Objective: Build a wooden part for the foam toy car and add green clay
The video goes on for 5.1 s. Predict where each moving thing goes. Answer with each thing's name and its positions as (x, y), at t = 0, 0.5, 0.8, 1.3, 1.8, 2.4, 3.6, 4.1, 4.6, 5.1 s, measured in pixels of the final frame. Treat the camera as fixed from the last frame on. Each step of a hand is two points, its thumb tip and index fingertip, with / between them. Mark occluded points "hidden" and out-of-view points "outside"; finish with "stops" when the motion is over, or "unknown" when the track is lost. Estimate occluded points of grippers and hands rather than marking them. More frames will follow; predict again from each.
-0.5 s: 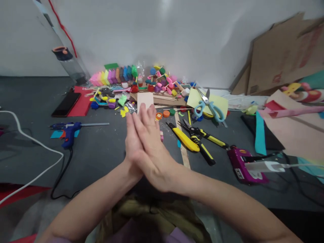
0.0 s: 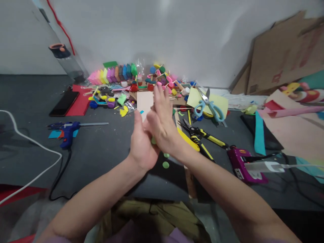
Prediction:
light green clay piece: (153, 141) (154, 136) (155, 133) (159, 132) (155, 136) (150, 142) (155, 140) (155, 140) (155, 140) (166, 134)
left hand: (137, 108)/(156, 98) (134, 106)/(148, 96) (141, 116)/(159, 112) (149, 118)/(165, 114) (143, 120)/(165, 117) (140, 119)/(164, 117) (147, 121)/(168, 119) (145, 118)/(171, 119) (145, 116)/(171, 117) (169, 134)/(169, 135)
right hand: (138, 116)/(145, 88) (130, 113)/(137, 89) (159, 110)/(154, 100) (158, 134)/(154, 127) (158, 143)/(153, 135) (155, 145)/(148, 138) (156, 141)/(153, 136) (161, 144)/(152, 142) (156, 143)/(154, 136) (167, 135)/(165, 130)

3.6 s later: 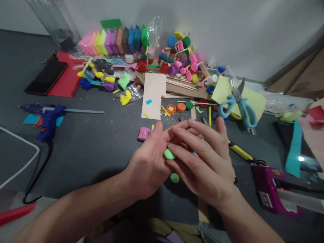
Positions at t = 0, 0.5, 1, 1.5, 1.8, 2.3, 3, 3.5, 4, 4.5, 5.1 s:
light green clay piece: (169, 155) (170, 156) (172, 157) (190, 149) (192, 151) (193, 153) (193, 152) (192, 154) (188, 152) (193, 153) (198, 156)
left hand: (160, 121)/(195, 123) (158, 116)/(203, 126) (159, 115)/(205, 123) (195, 150)/(195, 152) (198, 150)/(196, 152) (192, 149)/(194, 157) (194, 151)/(190, 162) (197, 150)/(191, 162) (200, 150)/(192, 160) (197, 150)/(188, 161) (195, 150)/(188, 161)
right hand: (170, 155)/(168, 148) (178, 162)/(164, 156) (171, 158)/(170, 149) (190, 150)/(190, 144) (190, 152)/(190, 145) (189, 155)/(189, 147) (188, 155)/(190, 146) (185, 160)/(187, 146) (187, 157)/(180, 142) (188, 158)/(182, 142) (185, 160)/(188, 148)

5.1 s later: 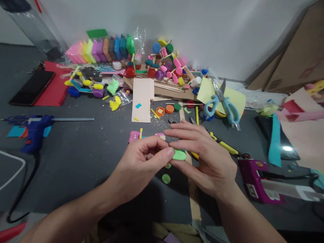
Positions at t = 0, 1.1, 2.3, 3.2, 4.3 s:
left hand: (177, 149)/(171, 160) (179, 152)/(175, 164) (180, 152)/(182, 163) (179, 152)/(179, 164) (183, 154)/(168, 168)
right hand: (168, 160)/(169, 148) (171, 159)/(167, 148) (170, 163)/(164, 142) (170, 163)/(167, 150) (170, 164)/(171, 150)

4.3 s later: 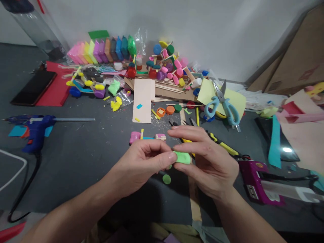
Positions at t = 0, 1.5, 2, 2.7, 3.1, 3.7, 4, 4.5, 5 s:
light green clay piece: (182, 158) (183, 161) (183, 161) (182, 158) (181, 159) (178, 155) (176, 151) (176, 153) (178, 153)
left hand: (184, 154)/(170, 168) (183, 157)/(181, 167) (182, 156)/(175, 165) (186, 160)/(176, 165) (185, 155)/(181, 163) (182, 152)/(174, 161) (181, 148)/(173, 157) (179, 147)/(173, 159) (179, 154)/(174, 163)
right hand: (171, 164)/(172, 151) (172, 168)/(170, 155) (171, 167)/(173, 156) (177, 170)/(170, 148) (176, 169)/(166, 142) (173, 164)/(167, 136) (167, 173)/(183, 128) (176, 159)/(168, 136) (174, 162)/(170, 141)

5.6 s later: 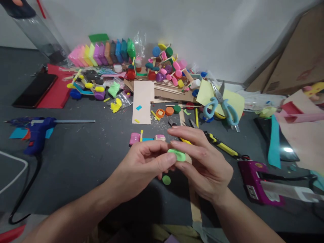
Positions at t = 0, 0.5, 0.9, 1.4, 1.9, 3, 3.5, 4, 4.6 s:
light green clay piece: (177, 156) (180, 159) (179, 160) (182, 157) (181, 159) (175, 159) (177, 158) (173, 152) (172, 151)
left hand: (179, 153)/(179, 165) (176, 158)/(177, 172) (176, 153)/(170, 172) (178, 148)/(180, 174) (176, 148)/(173, 175) (183, 157)/(194, 172) (183, 157)/(196, 165) (181, 152)/(185, 162) (180, 151)/(181, 147)
right hand: (174, 162)/(170, 144) (173, 165)/(168, 152) (171, 165)/(167, 151) (176, 163)/(172, 148) (173, 164)/(168, 149) (169, 163)/(162, 149) (171, 163)/(163, 150) (167, 177)/(168, 125) (173, 172)/(160, 135)

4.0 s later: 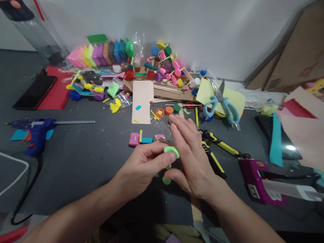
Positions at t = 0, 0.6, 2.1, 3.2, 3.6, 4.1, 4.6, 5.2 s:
light green clay piece: (172, 151) (171, 150) (174, 149) (176, 157) (176, 155) (174, 152) (176, 152) (173, 156)
left hand: (179, 152)/(184, 162) (179, 151)/(180, 147) (180, 148)/(173, 156) (177, 154)/(176, 157) (176, 148)/(174, 156) (175, 146)/(173, 161) (175, 142)/(177, 159) (175, 142)/(189, 157)
right hand: (166, 177)/(167, 124) (172, 171)/(159, 135) (170, 165)/(166, 125) (171, 166)/(162, 147) (169, 162)/(164, 144) (170, 159)/(166, 141) (170, 158)/(170, 140) (164, 164)/(163, 146)

